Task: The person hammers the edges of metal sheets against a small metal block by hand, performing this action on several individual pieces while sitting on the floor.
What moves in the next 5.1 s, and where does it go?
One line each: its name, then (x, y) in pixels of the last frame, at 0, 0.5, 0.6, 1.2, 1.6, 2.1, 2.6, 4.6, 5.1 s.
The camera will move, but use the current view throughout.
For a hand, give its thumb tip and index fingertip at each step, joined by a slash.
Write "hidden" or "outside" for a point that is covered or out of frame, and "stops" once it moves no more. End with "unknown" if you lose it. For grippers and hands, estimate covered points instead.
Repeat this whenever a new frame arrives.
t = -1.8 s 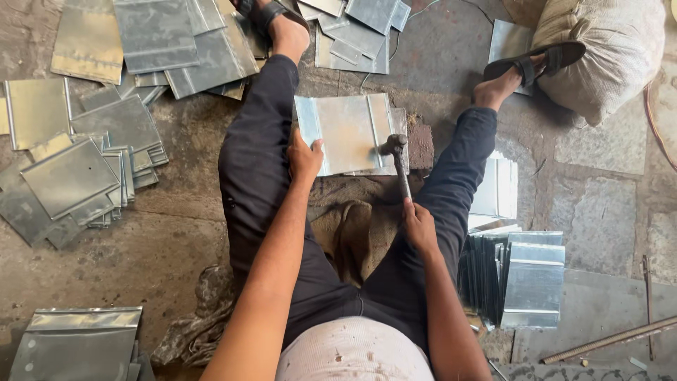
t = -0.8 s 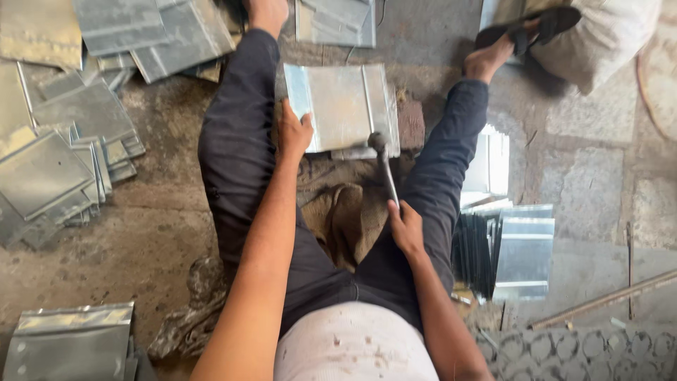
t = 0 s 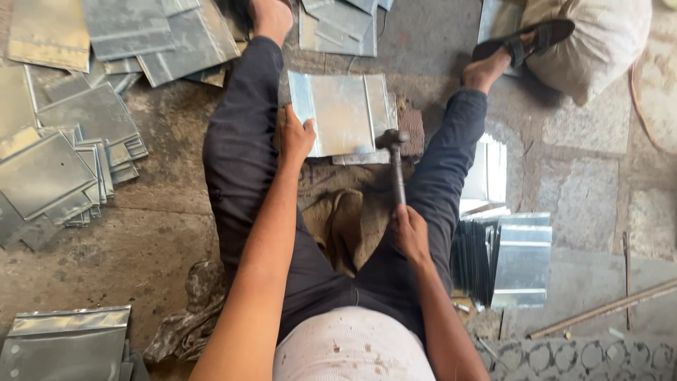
metal hammer: (398, 171) (490, 207) (389, 173) (430, 165) (526, 151) (409, 154) (436, 151) (465, 152) (562, 125)
left hand: (310, 117)/(291, 99) (312, 116)/(292, 100) (312, 119)/(293, 102) (312, 119)/(292, 102) (312, 119)/(293, 103) (310, 118)/(289, 101) (312, 122)/(293, 107) stops
right hand: (402, 208)/(394, 220) (455, 200)/(467, 201) (401, 203)/(400, 206) (421, 204)/(419, 195) (506, 206)/(471, 193) (417, 187)/(403, 196) (414, 191)/(421, 183) (441, 168)/(438, 172) (499, 164)/(470, 160)

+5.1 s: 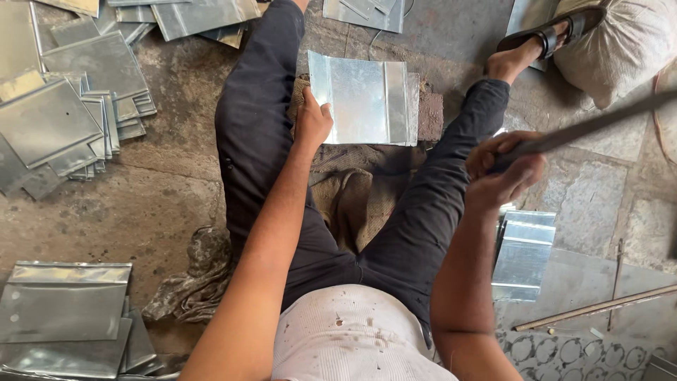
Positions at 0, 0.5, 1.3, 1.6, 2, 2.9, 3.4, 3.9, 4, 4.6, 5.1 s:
metal hammer: (598, 124) (476, 96) (470, 105) (519, 182) (524, 107) (591, 185) (507, 90) (400, 112) (431, 96) (406, 99) (436, 118)
ridged metal sheet with bent edges: (359, 101) (355, 102) (355, 105) (354, 105) (357, 109) (358, 119) (354, 123) (351, 117) (354, 116) (356, 120) (356, 111)
left hand: (327, 105)/(309, 86) (324, 106)/(305, 88) (322, 110)/(304, 92) (322, 111)/(305, 93) (325, 114)/(307, 95) (323, 123)/(304, 104) (321, 126)/(305, 108) (321, 122)/(307, 105) (321, 123)/(306, 105) (325, 123)/(310, 106) (323, 118)/(307, 100)
right hand: (525, 159)/(494, 152) (472, 136)/(462, 146) (465, 160)/(451, 170) (469, 189)/(454, 179) (498, 168)/(475, 167) (492, 171)/(476, 158) (482, 152)/(463, 157) (410, 146)/(406, 157) (433, 139)/(423, 152) (416, 133)/(410, 141) (419, 149)/(414, 155)

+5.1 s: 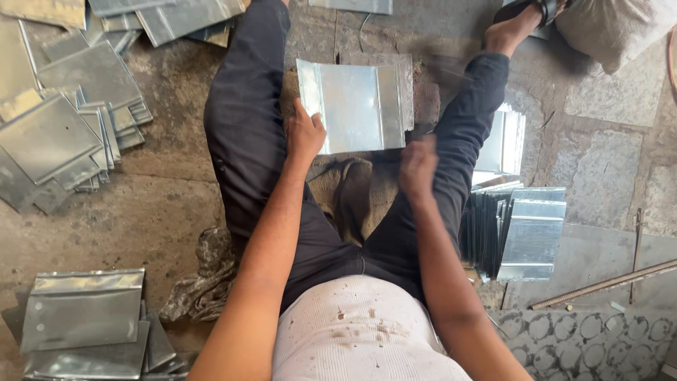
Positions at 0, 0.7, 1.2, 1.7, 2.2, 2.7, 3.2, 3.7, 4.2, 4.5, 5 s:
metal hammer: (432, 108) (442, 122) (451, 118) (461, 117) (429, 139) (428, 141) (427, 145) (426, 143) (380, 145) (599, 265) (443, 136)
ridged metal sheet with bent edges: (351, 107) (348, 106) (351, 103) (349, 93) (375, 109) (364, 116) (337, 86) (345, 91) (348, 82) (350, 83) (351, 88)
left hand: (318, 116)/(301, 99) (315, 114)/(298, 99) (318, 111)/(299, 95) (313, 101)/(298, 90) (326, 127)/(350, 116) (332, 147)/(301, 148) (319, 108)/(291, 99) (333, 88)/(291, 91) (334, 79)/(290, 79) (337, 82)/(289, 82) (338, 87)/(286, 81)
right hand: (416, 141)/(412, 147) (418, 148)/(413, 148) (432, 153)/(421, 153) (432, 151)/(434, 158) (414, 165)/(414, 166) (414, 161)/(413, 169) (414, 163)/(415, 172) (417, 168)/(409, 176) (390, 170)/(386, 183) (557, 235)/(497, 221) (438, 182)/(424, 193)

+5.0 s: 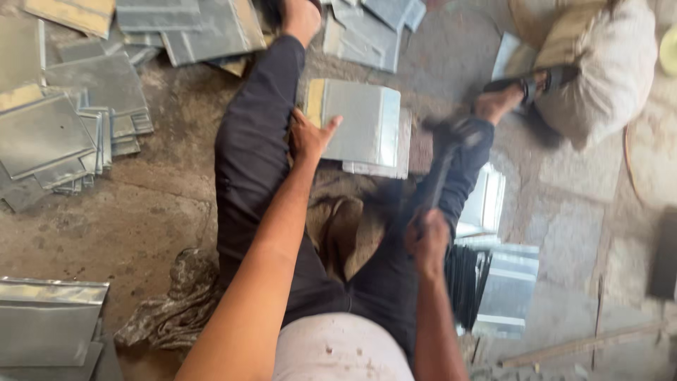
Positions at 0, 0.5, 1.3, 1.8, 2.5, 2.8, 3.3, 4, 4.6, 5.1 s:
metal hammer: (439, 175) (412, 175) (427, 160) (416, 160) (412, 149) (445, 150) (403, 134) (408, 135) (433, 128) (392, 144)
ridged metal sheet with bent edges: (352, 122) (349, 122) (350, 136) (349, 133) (347, 139) (347, 132) (346, 135) (347, 126) (347, 122) (345, 112)
left hand: (340, 120)/(291, 108) (337, 120)/(297, 115) (339, 134)/(294, 120) (336, 133)/(293, 122) (335, 132)/(294, 123) (335, 131)/(289, 119) (335, 131)/(292, 119) (334, 121)/(285, 112) (332, 116)/(294, 117) (331, 107)/(294, 111)
right hand: (433, 217)/(418, 226) (405, 206)/(408, 203) (427, 192)/(418, 203) (412, 188)/(408, 194) (419, 179)/(413, 188) (422, 172)/(411, 180) (412, 150)/(408, 162) (405, 164)/(399, 172) (420, 165)/(408, 177) (402, 168)/(399, 179)

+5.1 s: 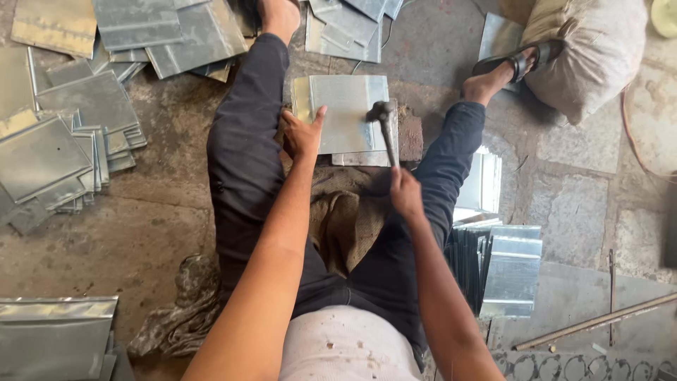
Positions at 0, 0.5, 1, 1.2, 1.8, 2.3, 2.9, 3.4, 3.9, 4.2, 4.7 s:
metal hammer: (388, 141) (425, 146) (398, 147) (403, 142) (388, 166) (423, 174) (425, 180) (424, 177) (413, 161) (390, 166) (406, 167)
ridged metal sheet with bent edges: (341, 113) (342, 107) (347, 99) (341, 105) (339, 101) (341, 113) (355, 146) (334, 117) (346, 128) stops
left hand: (326, 109)/(291, 116) (327, 99)/(287, 104) (328, 94)/(293, 99) (324, 96)/(291, 106) (319, 96)/(288, 106) (317, 135)/(296, 135) (331, 145)/(307, 134) (316, 133)/(302, 134) (344, 160)/(331, 167) (336, 127)/(302, 83) (334, 132)/(286, 115)
right hand: (399, 165)/(398, 176) (416, 183)/(407, 194) (404, 172)/(401, 183) (410, 177)/(403, 189) (398, 193)/(396, 204) (412, 188)/(409, 201) (407, 194)/(408, 205) (404, 193)/(408, 201) (400, 192)/(403, 196) (383, 196)/(390, 202) (406, 193)/(399, 203)

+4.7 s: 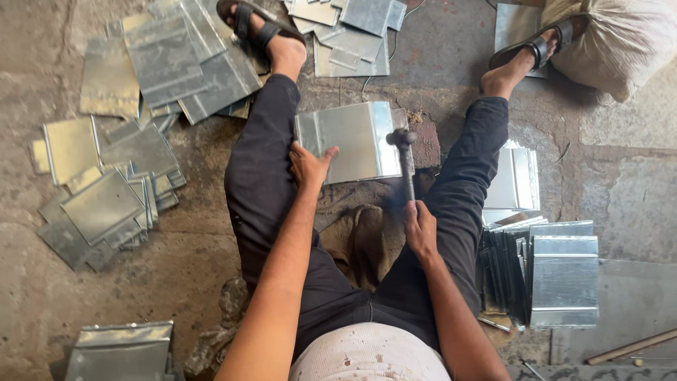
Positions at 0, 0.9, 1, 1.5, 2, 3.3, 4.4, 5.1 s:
metal hammer: (407, 171) (417, 172) (498, 186) (432, 175) (423, 183) (423, 199) (610, 187) (592, 191)
ridged metal sheet with bent edges: (347, 143) (345, 129) (345, 129) (344, 132) (344, 131) (347, 141) (354, 149) (355, 156)
left hand: (338, 148)/(292, 139) (332, 128)/(295, 131) (331, 129)/(297, 132) (325, 127)/(290, 126) (327, 132)/(295, 134) (327, 141)/(296, 142) (332, 146)/(300, 147) (333, 152)/(301, 152)
right hand: (410, 197)/(406, 208) (423, 211)/(411, 221) (473, 231)/(447, 222) (430, 211)/(426, 223) (412, 212)/(409, 215) (418, 213)/(415, 220) (521, 228)/(497, 204) (501, 201)/(478, 186)

